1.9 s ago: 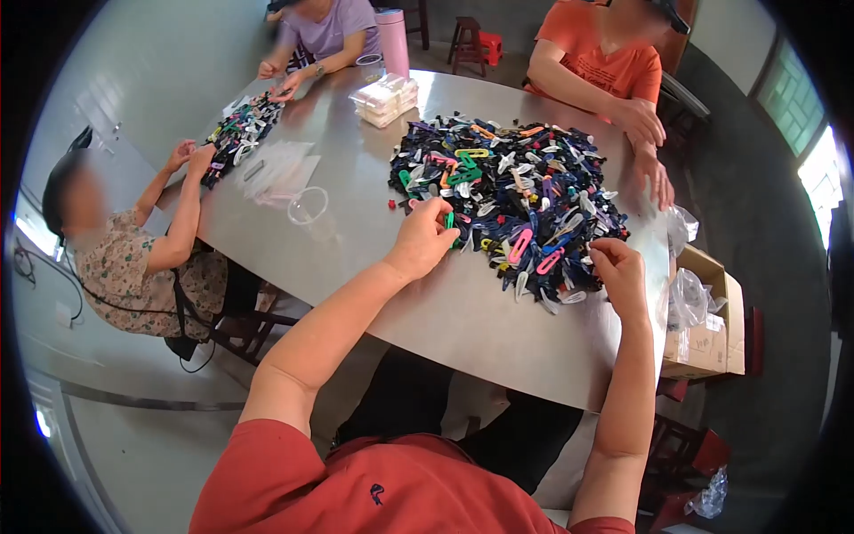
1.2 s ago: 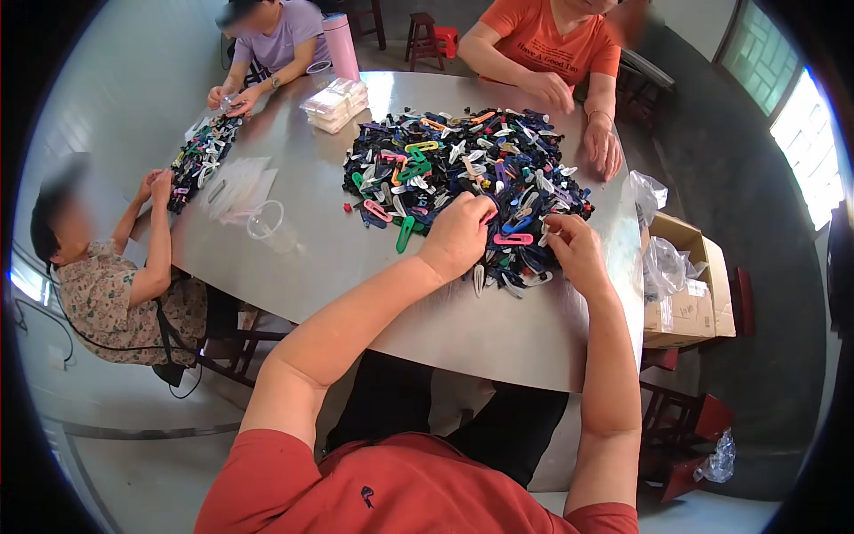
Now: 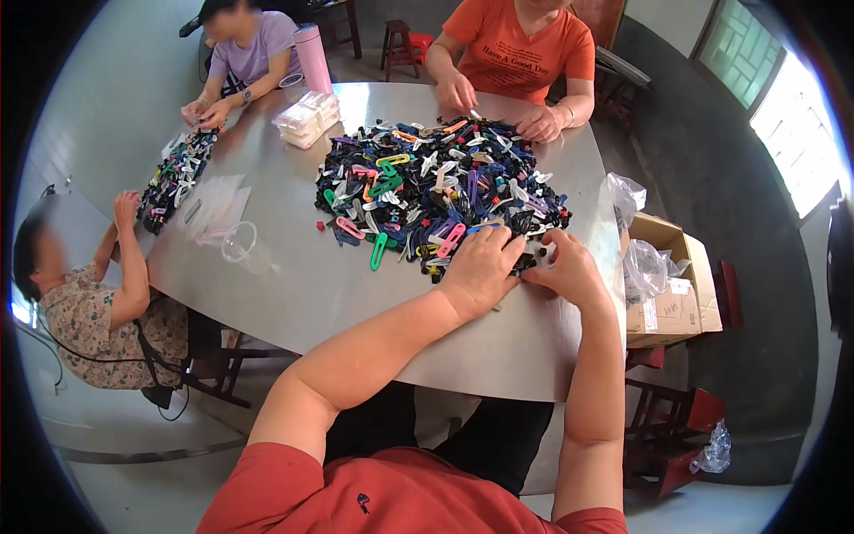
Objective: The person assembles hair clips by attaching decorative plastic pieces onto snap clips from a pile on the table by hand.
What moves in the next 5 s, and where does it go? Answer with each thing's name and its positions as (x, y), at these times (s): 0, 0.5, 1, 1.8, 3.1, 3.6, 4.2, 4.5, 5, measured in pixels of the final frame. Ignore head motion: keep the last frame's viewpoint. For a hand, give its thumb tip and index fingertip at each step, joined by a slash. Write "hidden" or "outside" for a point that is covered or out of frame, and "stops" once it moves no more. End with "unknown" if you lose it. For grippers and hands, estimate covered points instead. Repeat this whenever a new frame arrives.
pile of assorted hair clips: (442, 192) (438, 193) (429, 187) (425, 190) (424, 192) (430, 189) (433, 196) (430, 195) (433, 204)
left hand: (516, 279)/(522, 248) (516, 270)/(522, 253) (513, 271)/(517, 258) (516, 269)/(522, 244) (509, 242)/(519, 216) (503, 212)/(499, 193) (537, 288)/(539, 261) (512, 255)/(520, 240) (418, 222)/(408, 205)
right hand: (530, 276)/(546, 245) (554, 229)/(575, 204) (554, 224)/(558, 176) (480, 180)/(475, 161) (551, 212)/(547, 207) (494, 228)/(492, 226) (553, 222)/(556, 203) (536, 228)/(534, 215) (547, 247)/(552, 230)

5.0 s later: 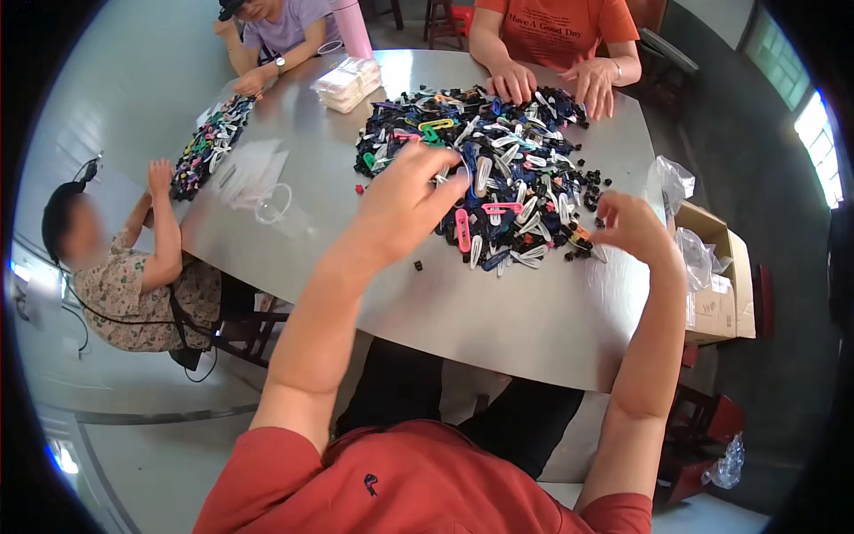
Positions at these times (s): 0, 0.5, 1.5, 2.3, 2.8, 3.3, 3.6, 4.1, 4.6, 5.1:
pile of assorted hair clips: (478, 171) (477, 166) (476, 158) (465, 159) (475, 157) (475, 157) (474, 156) (490, 153) (477, 147) (471, 145)
pink snap clip: (502, 208) (502, 208) hidden (480, 192) (475, 181) stops
left hand: (461, 185)/(451, 168) (459, 262)/(457, 223) (535, 226)/(541, 186) (456, 293)/(432, 220) (504, 261)/(472, 179) (474, 226)/(468, 177) (537, 314)/(561, 269) (571, 274)/(574, 231) (539, 243)/(558, 223) (534, 207)/(547, 186)
right hand: (594, 225)/(600, 207) (544, 236)/(555, 212) (588, 197)/(593, 180) (516, 227)/(503, 197) (603, 226)/(617, 224) (581, 202)/(589, 202) (582, 205)/(582, 202) (710, 241)/(709, 242) (641, 196)/(644, 194) (586, 185)/(584, 174)

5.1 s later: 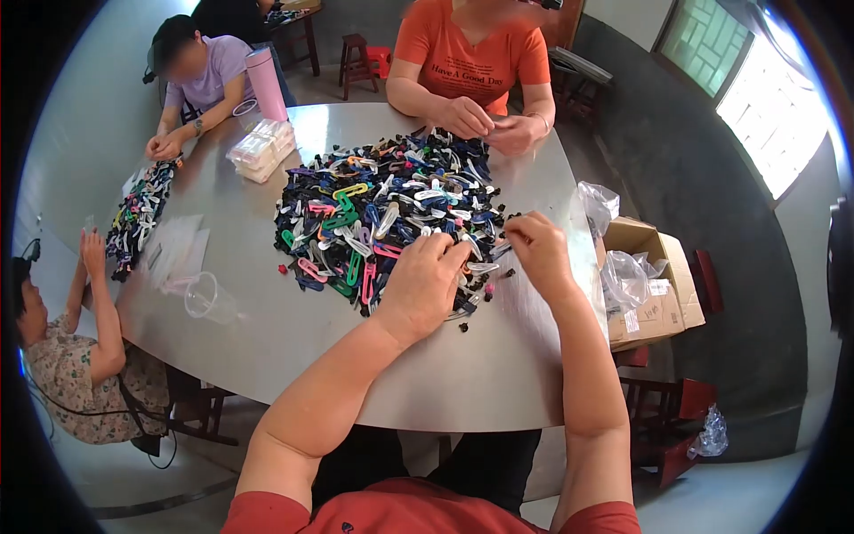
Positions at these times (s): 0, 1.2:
left hand: (458, 271)/(469, 248) (459, 287)/(455, 287)
right hand: (508, 235)/(505, 224) (511, 253)/(507, 248)

